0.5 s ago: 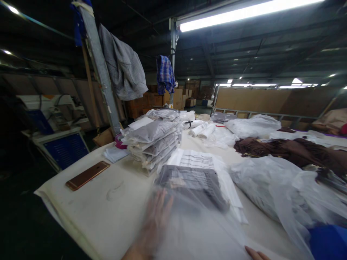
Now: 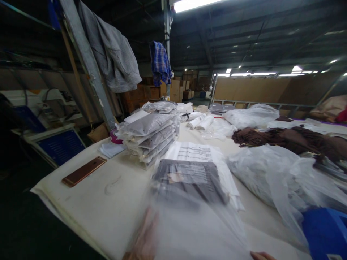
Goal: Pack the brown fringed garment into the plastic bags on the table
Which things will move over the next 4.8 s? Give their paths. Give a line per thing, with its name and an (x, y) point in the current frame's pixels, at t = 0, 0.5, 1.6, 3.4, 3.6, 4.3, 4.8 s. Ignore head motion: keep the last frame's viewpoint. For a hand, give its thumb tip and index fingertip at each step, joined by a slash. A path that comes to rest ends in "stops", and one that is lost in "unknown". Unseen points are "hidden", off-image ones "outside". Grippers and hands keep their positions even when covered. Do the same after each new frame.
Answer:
folded brown garment in a translucent plastic bag: (190, 196) (188, 195) (187, 185) (190, 209) stops
left hand: (148, 234)/(154, 216) (127, 214)/(138, 200) (151, 201)/(151, 204) (151, 193)/(157, 184) (162, 203)/(176, 204) (196, 203)/(187, 195) (195, 200)/(200, 188)

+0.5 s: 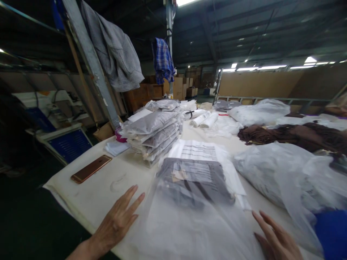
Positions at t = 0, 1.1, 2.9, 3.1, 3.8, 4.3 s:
folded brown garment in a translucent plastic bag: (192, 194) (191, 184) (194, 207) stops
left hand: (132, 210)/(142, 197) (155, 198)/(155, 201) (155, 191)/(161, 182) (166, 200)/(180, 202) (200, 201)/(191, 194) (199, 199)/(204, 186)
right hand: (261, 239)/(258, 217) (235, 211)/(233, 218) (240, 235)/(243, 249) (239, 233)/(243, 249) (243, 227)/(248, 241) (255, 233)/(259, 246)

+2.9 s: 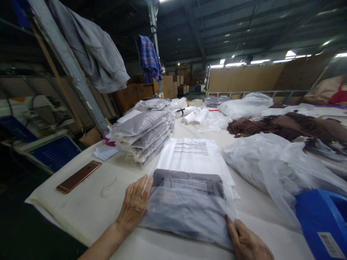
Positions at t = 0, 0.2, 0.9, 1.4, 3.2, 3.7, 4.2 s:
left hand: (146, 192)/(152, 183) (157, 200)/(171, 201) (192, 197)/(183, 191) (190, 195)/(195, 182) stops
right hand: (230, 224)/(233, 237) (229, 223)/(233, 237) (232, 216)/(237, 229) (242, 221)/(246, 232) unknown

